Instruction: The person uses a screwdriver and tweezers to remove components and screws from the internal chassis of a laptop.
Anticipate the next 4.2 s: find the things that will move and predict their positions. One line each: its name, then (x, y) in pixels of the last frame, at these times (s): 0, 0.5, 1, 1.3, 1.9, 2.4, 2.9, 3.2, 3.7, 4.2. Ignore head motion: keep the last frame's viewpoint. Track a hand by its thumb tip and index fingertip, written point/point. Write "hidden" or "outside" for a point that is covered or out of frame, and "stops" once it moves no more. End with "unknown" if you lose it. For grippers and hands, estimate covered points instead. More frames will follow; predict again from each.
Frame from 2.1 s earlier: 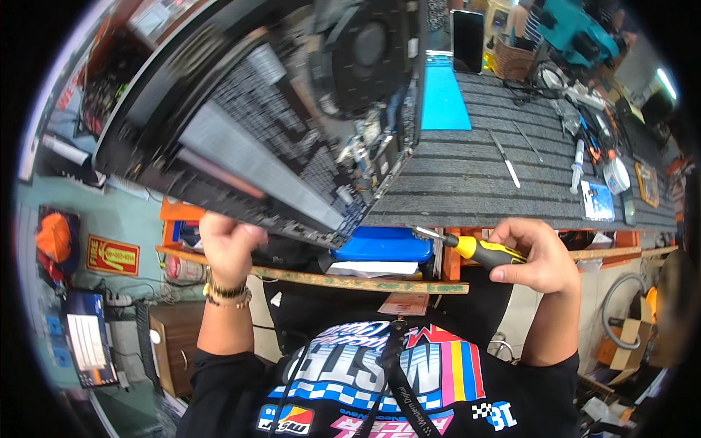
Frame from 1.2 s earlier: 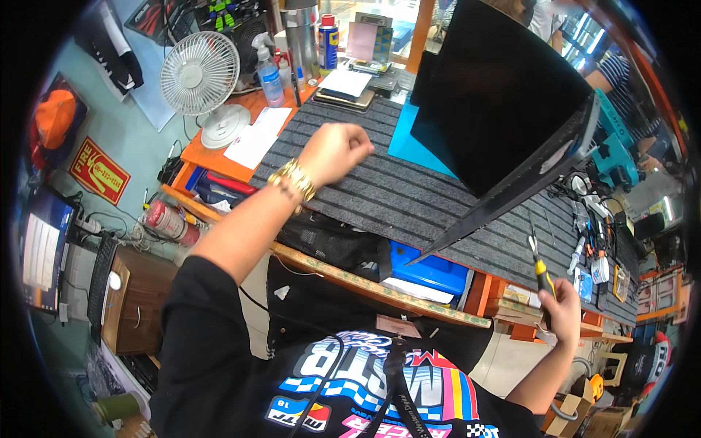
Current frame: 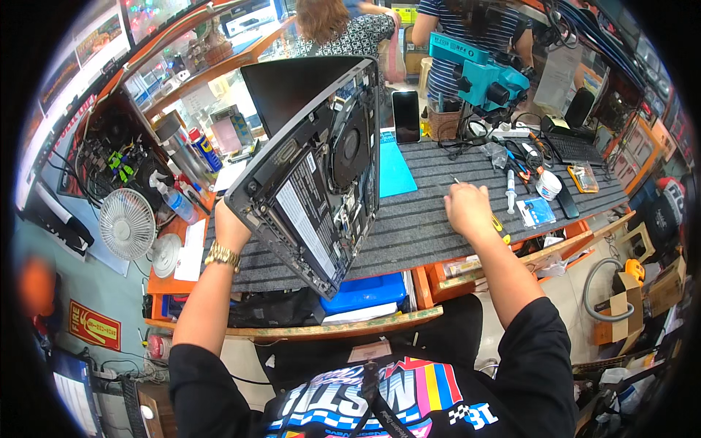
laptop with exposed internals: (320, 175) (335, 184) (331, 170) (333, 168) (351, 166) (362, 182) (367, 195) (367, 198) (366, 200) (369, 188)
left hand: (255, 204)/(252, 193) (308, 281)/(269, 228) (333, 247)/(331, 246) (333, 233)/(332, 233) (329, 167)/(327, 146) (362, 157)/(364, 144) (372, 166)/(382, 148) (370, 172)/(372, 154) (367, 175)/(366, 156) (289, 168)/(290, 167)
right hand: (447, 199)/(454, 197) (424, 160)/(428, 154) (381, 140)/(355, 147) (385, 133)/(363, 143) (417, 153)/(387, 145) (411, 198)/(386, 182) (391, 235)/(370, 241) (388, 235)/(375, 241) (460, 193)/(459, 187) (445, 192)/(446, 184)

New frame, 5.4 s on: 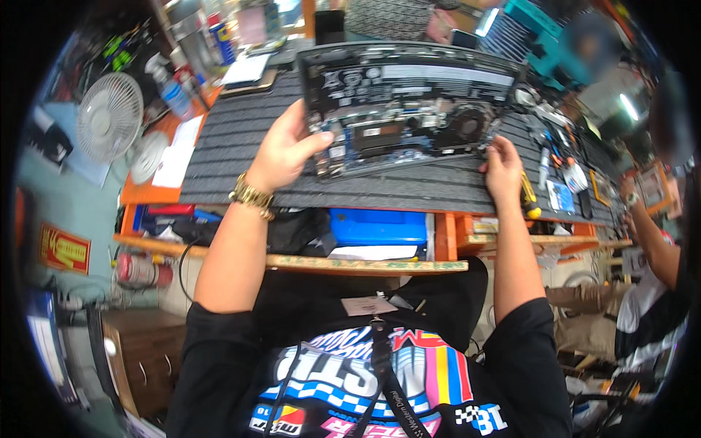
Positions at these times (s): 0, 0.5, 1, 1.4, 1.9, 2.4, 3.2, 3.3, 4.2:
laptop with exposed internals: (407, 107) (404, 107) (407, 109) (405, 111) (402, 110) (395, 114) (396, 111) (395, 111) (388, 113)
metal tweezers: hidden hidden hidden hidden (545, 133) (371, 174) (351, 172) stops
left hand: (331, 135)/(331, 94) (326, 159)/(330, 107) (314, 161)/(320, 115) (320, 159)/(325, 111) (321, 156)/(329, 104) (319, 158)/(325, 107) (324, 156)/(328, 113) (323, 157)/(327, 114) (324, 152)/(336, 98)
right hand: (488, 146)/(491, 136) (491, 149)/(493, 137) (546, 147)/(549, 144) (521, 160)/(524, 158) (545, 147)/(545, 147) (395, 182)/(390, 174) (377, 177)/(375, 170) stops

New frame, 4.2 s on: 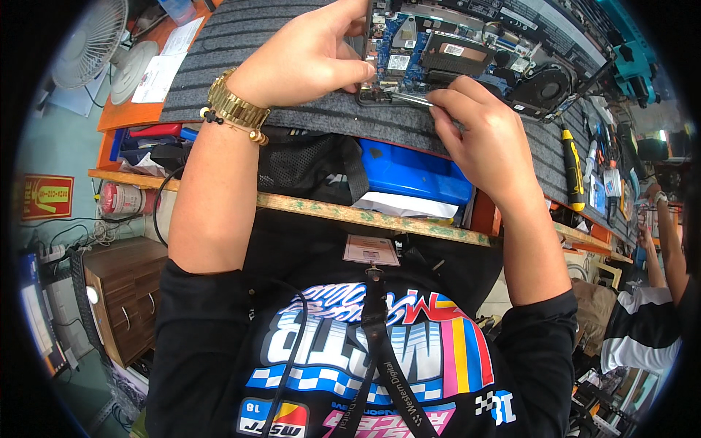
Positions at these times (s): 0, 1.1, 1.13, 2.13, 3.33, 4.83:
metal tweezers: (414, 100) (414, 99) (414, 99) (418, 95) (407, 86) (406, 114)
right hand: (440, 113)/(439, 103) (448, 111)/(450, 110) (449, 111)/(452, 110) (443, 105)/(444, 95) (442, 93)/(435, 84) (420, 125)/(411, 116)

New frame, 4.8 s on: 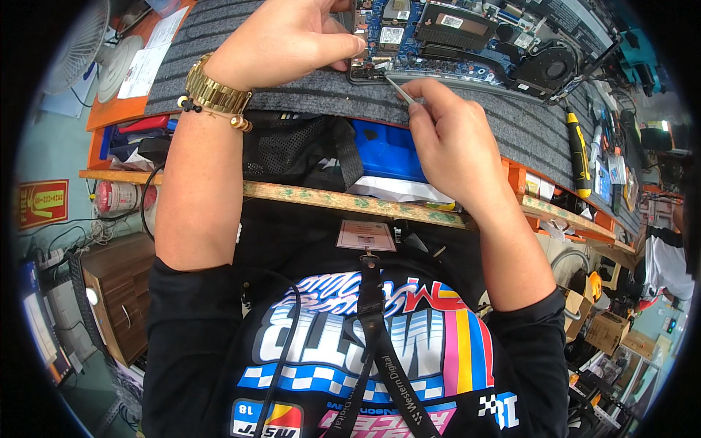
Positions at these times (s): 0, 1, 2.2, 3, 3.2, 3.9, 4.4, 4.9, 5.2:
right hand: (418, 104)/(409, 95) (407, 112)/(404, 101) (415, 115)/(423, 107) (414, 115)/(413, 100) (416, 114)/(415, 100) (423, 112)/(419, 96) (429, 100)/(425, 84) stops

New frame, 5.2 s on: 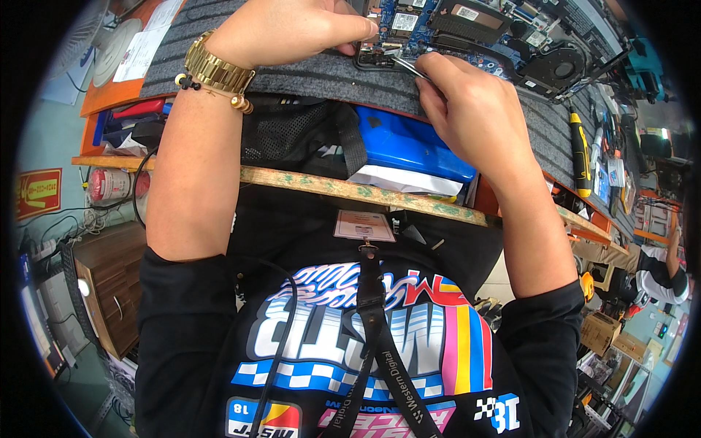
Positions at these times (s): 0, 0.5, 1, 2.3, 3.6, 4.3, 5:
laptop with exposed internals: (493, 18) (495, 17) (494, 17) (490, 11) (485, 10) stops
metal tweezers: (412, 68) (410, 64) (410, 66) (423, 70) (406, 72) (405, 75) (431, 88)
right hand: (427, 83)/(430, 73) (432, 77)/(441, 78) (440, 79)/(446, 80) (435, 83)/(438, 73) (404, 72)/(406, 55) (404, 75)/(407, 59) (423, 85)/(426, 63)

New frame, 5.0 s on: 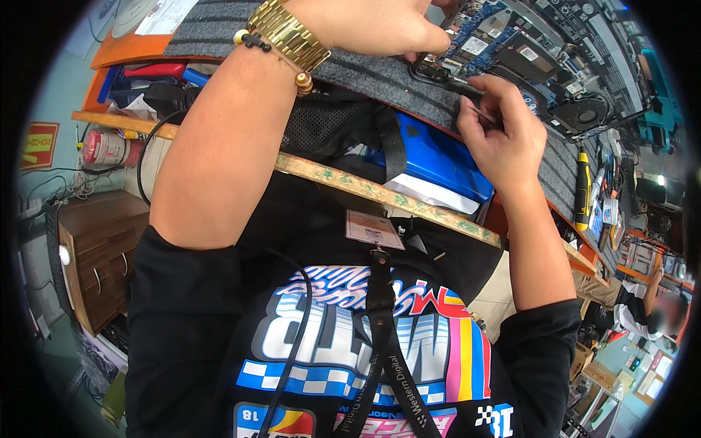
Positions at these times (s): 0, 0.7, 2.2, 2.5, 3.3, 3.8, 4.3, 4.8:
laptop with exposed internals: (548, 53) (523, 44) (506, 25) (467, 14) (491, 26) (500, 31) stops
yellow and black screwdriver: (583, 188) (583, 188) (583, 188) (583, 188) (605, 213) (562, 235) (565, 226) (566, 223)
metal tweezers: (480, 112) (595, 158) (583, 166) (586, 165) (581, 180) stops
left hand: (453, 39)/outside (420, 32)/outside outside (330, 1)/outside (361, 2)/outside outside (365, 1)/outside (368, 5)/outside
right hand: (464, 104)/(473, 85) (572, 140)/(571, 134) (555, 149)/(551, 144) (568, 158)/(569, 152) (591, 218)/(591, 224) (548, 245)/(548, 254) (549, 232)/(550, 244) (549, 230)/(550, 242)

